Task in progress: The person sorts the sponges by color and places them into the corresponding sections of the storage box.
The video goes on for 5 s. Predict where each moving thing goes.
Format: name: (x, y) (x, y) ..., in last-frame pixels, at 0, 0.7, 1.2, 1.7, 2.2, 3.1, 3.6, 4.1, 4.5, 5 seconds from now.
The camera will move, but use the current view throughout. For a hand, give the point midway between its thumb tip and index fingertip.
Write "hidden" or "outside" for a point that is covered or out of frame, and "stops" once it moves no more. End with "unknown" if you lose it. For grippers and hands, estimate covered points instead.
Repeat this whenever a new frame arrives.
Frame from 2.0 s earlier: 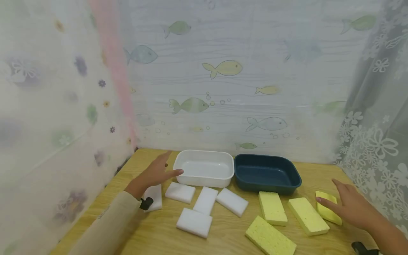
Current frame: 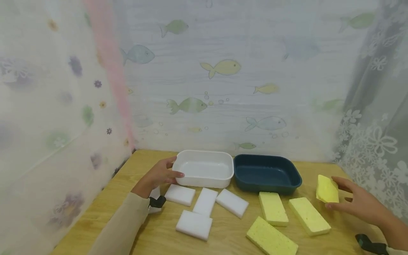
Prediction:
thin yellow sponge: (328, 190) (298, 172) (275, 167) (256, 163) (238, 161) (220, 163) (217, 163) (217, 171) stops
right hand: (328, 189) (298, 172) (274, 167) (255, 163) (237, 160) (219, 162) (216, 163) (216, 162) (219, 161) (228, 165)

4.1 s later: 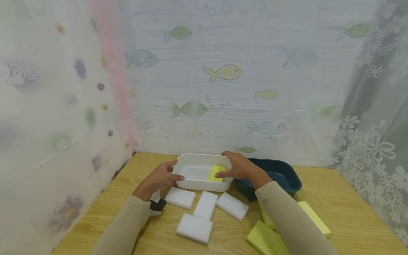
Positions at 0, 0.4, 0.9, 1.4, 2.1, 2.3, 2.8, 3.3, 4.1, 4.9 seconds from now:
thick yellow sponge: (266, 218) (266, 218) (266, 218) (266, 218) (266, 218) (266, 218) (274, 210) (275, 216) (269, 211) (259, 197)
right hand: (216, 165) (220, 164) (229, 168) (251, 181) (276, 203) (276, 206) (276, 211) (276, 216) (274, 211) (264, 196)

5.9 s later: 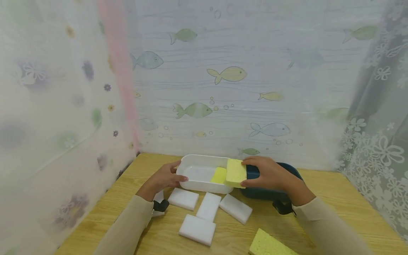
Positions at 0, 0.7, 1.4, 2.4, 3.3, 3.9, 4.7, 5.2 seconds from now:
thick yellow sponge: (236, 173) (225, 165) (222, 173) (222, 175) stops
right hand: (239, 173) (228, 165) (221, 169) (225, 174) (231, 175) (254, 191) (269, 233) (266, 229)

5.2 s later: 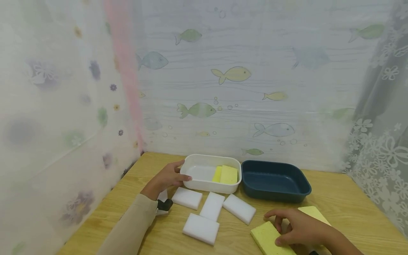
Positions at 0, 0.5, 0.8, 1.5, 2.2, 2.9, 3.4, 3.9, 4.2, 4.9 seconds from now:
speckled yellow sponge: (272, 241) (270, 238) (270, 238) (269, 237) (269, 234) (268, 227) (261, 206) (244, 182) (240, 169) (228, 160)
right hand: (269, 229) (269, 228) (273, 230) (271, 231) (271, 228) (273, 221) (265, 201) (249, 180) (244, 169) (233, 159)

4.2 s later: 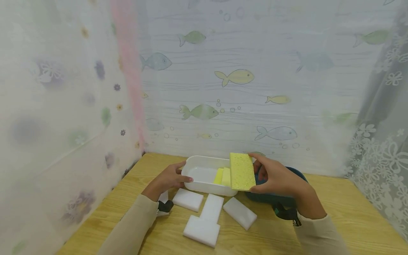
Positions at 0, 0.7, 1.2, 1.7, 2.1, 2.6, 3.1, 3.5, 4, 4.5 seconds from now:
speckled yellow sponge: (242, 171) (230, 162) (228, 166) (226, 173) stops
right hand: (246, 171) (235, 161) (233, 165) (232, 171) (232, 172) (228, 175) (230, 183) (237, 191) (250, 197) (274, 203)

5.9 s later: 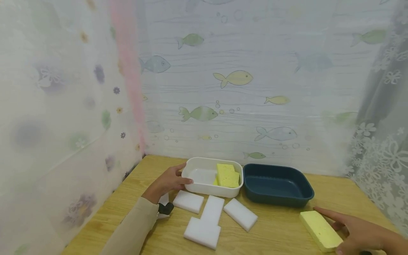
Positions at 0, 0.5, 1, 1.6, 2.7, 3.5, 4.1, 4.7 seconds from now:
long yellow sponge: (321, 230) hidden hidden (295, 229) (266, 213) (240, 182) (219, 168) (205, 170)

